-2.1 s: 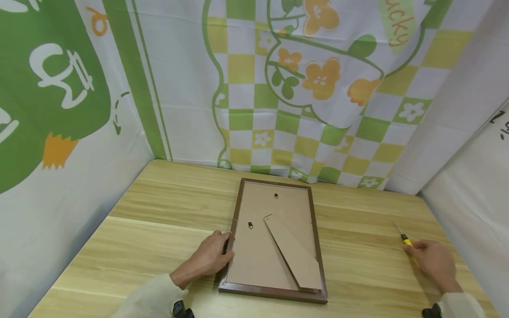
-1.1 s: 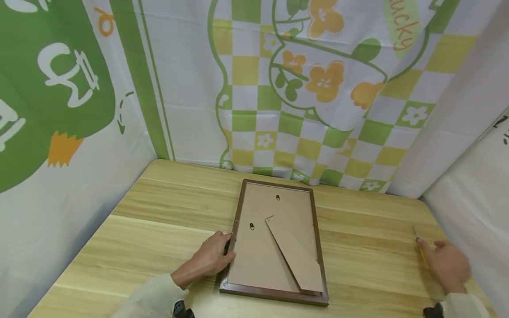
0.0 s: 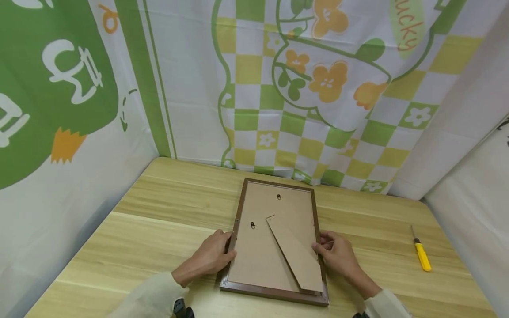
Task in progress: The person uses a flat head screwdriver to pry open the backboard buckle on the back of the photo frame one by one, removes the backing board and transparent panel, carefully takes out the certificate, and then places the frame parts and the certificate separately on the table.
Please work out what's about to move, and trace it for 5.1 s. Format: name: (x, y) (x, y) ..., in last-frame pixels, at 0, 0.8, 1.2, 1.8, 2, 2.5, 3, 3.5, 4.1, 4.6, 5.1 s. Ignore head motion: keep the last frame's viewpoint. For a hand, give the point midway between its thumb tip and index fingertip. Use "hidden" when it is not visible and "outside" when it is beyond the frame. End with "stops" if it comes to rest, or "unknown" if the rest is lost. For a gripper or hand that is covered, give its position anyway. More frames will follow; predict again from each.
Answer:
brown wooden photo frame: (277, 238) (277, 247) (278, 257) (275, 261) (274, 261) (278, 261) stops
brown backing board with stand: (277, 238) (278, 247) (278, 257) (275, 261) (274, 261) (278, 261) (279, 258) (278, 258) (277, 256) (277, 256) (266, 255)
left hand: (229, 244) (220, 208) (227, 209) (224, 219) (222, 222) (216, 235) (215, 240) (216, 240) (214, 240) (215, 240) (212, 252)
right hand: (306, 237) (305, 232) (302, 232) (315, 234) (322, 233) (334, 227) (330, 226) (272, 250) (265, 250) (266, 249) (257, 246)

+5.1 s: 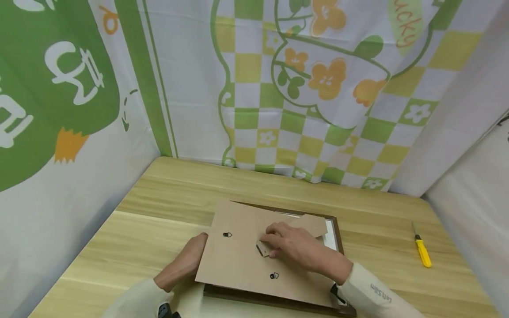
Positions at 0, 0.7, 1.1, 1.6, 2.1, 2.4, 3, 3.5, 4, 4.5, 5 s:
brown backing board with stand: (266, 252) (274, 265) (273, 268) (314, 246) (375, 238) (381, 248) (382, 255) (369, 255) stops
pink-bordered certificate: (329, 233) (329, 233) (329, 233) (329, 233) (329, 233) (329, 233) (329, 233) (329, 233) (329, 233) (274, 251) (275, 243)
left hand: (213, 249) (214, 237) (214, 238) (218, 237) (218, 240) (217, 240) stops
right hand: (258, 243) (280, 244) (293, 243) (339, 236) (393, 250) (400, 261) (409, 276) (381, 255) (287, 267) (283, 274) (301, 269)

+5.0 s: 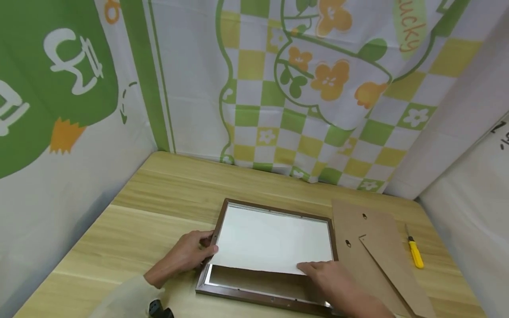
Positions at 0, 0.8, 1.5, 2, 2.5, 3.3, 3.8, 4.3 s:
brown wooden photo frame: (274, 254) (271, 264) (265, 275) stops
pink-bordered certificate: (274, 241) (295, 189) (283, 190) (279, 203) stops
transparent panel: (262, 283) (262, 283) (262, 283) (262, 283) (262, 283) (266, 273) (272, 268) (157, 182)
left hand: (211, 237) (206, 245) (199, 255) (198, 256) (197, 258) (249, 290) (248, 307) (133, 178)
right hand: (299, 268) (323, 181) (310, 170) (303, 187) (303, 188) (315, 240) stops

